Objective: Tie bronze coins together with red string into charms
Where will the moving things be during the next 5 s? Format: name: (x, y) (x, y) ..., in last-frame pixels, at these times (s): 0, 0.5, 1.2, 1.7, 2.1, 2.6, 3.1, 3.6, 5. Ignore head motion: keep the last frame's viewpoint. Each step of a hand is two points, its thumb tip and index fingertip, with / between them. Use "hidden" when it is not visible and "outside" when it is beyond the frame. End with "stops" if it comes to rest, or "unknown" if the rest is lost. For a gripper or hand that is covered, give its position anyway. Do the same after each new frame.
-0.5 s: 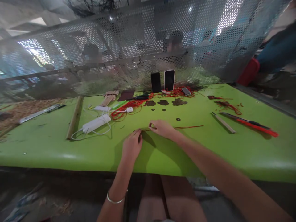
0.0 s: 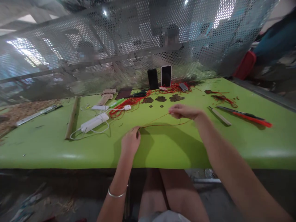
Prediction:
red string with tied bronze coins: (150, 125) (154, 125) (156, 124) (149, 125) (145, 123) (142, 123) (142, 123) (142, 126) (142, 126)
bronze coin: hidden hidden hidden (184, 102) (179, 102) (170, 113) (169, 113) (180, 108) (173, 108)
left hand: (138, 132)/(140, 127) (138, 132)/(140, 127) (144, 129)/(146, 124) (172, 117)/(174, 118) (164, 118)/(163, 119) (169, 117)/(171, 112) (169, 115)/(168, 112) (163, 120)/(165, 120) (162, 115)/(162, 115)

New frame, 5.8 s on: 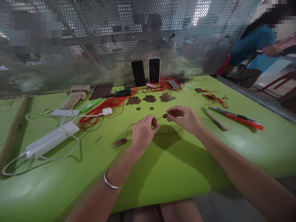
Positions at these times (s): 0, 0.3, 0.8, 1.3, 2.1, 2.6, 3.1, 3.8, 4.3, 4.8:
red string with tied bronze coins: (129, 139) (130, 139) (130, 139) (130, 139) (150, 132) (141, 134) (140, 135) (140, 135) (132, 136) (129, 137)
bronze coin: (165, 116) (165, 117) (162, 120) (160, 121) (142, 135) (130, 138) (128, 138) (127, 137) (126, 137) hidden
left hand: (155, 123)/(155, 123) (157, 124)/(157, 123) (163, 125)/(162, 118) (161, 123)/(162, 118) (142, 139)/(143, 132) (131, 142)/(132, 136) (130, 141)/(130, 137) stops
right hand: (167, 116)/(166, 113) (166, 117)/(166, 114) (165, 121)/(164, 118) (172, 111)/(173, 107) (186, 101)/(187, 97) (194, 107)/(193, 102) (190, 116)/(193, 119) (187, 125)/(187, 127) (143, 137)/(140, 138) (136, 139)/(133, 138)

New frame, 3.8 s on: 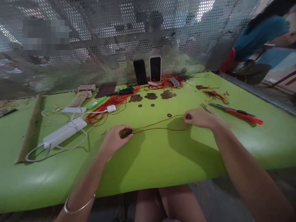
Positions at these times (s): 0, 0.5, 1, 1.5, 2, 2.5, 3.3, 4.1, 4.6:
red string with tied bronze coins: (141, 129) (134, 130) (131, 131) (131, 132) (128, 133) (128, 133) (130, 134) (138, 132) (137, 132)
right hand: (186, 120)/(186, 122) (144, 131)/(141, 132) (138, 133)/(135, 132) (137, 132)/(134, 131) (137, 133)/(130, 132) (138, 133)/(133, 132) (138, 131)/(136, 130) (146, 121)/(145, 122) (171, 101)/(168, 101)

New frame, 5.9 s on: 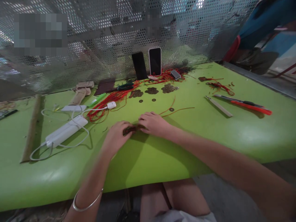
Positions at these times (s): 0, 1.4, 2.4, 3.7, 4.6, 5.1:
red string with tied bronze coins: (133, 128) (137, 127) (136, 123) stops
bronze coin: hidden (137, 127) (138, 121) (137, 122) stops
left hand: (134, 131)/(135, 128) (134, 131)/(135, 126) (133, 126)/(133, 121) (135, 127)/(130, 120) (135, 127)/(133, 121) (135, 128)/(134, 121)
right hand: (140, 128)/(139, 124) (142, 127)/(140, 125) (142, 123)/(138, 118) (141, 123)/(137, 119) stops

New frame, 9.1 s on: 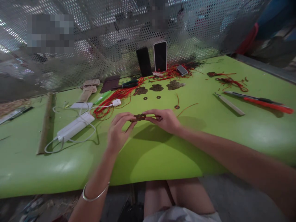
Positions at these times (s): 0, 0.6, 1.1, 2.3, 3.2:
red string with tied bronze coins: (142, 117) (141, 120) (141, 117) (140, 120) (146, 121)
left hand: (135, 122)/(135, 119) (137, 124)/(139, 121) (135, 122)/(134, 115) (139, 125)/(137, 119) (149, 132)/(142, 118)
right hand: (146, 119)/(143, 114) (146, 121)/(142, 116) (146, 118)/(144, 113) (146, 121)/(144, 117) (147, 123)/(143, 121)

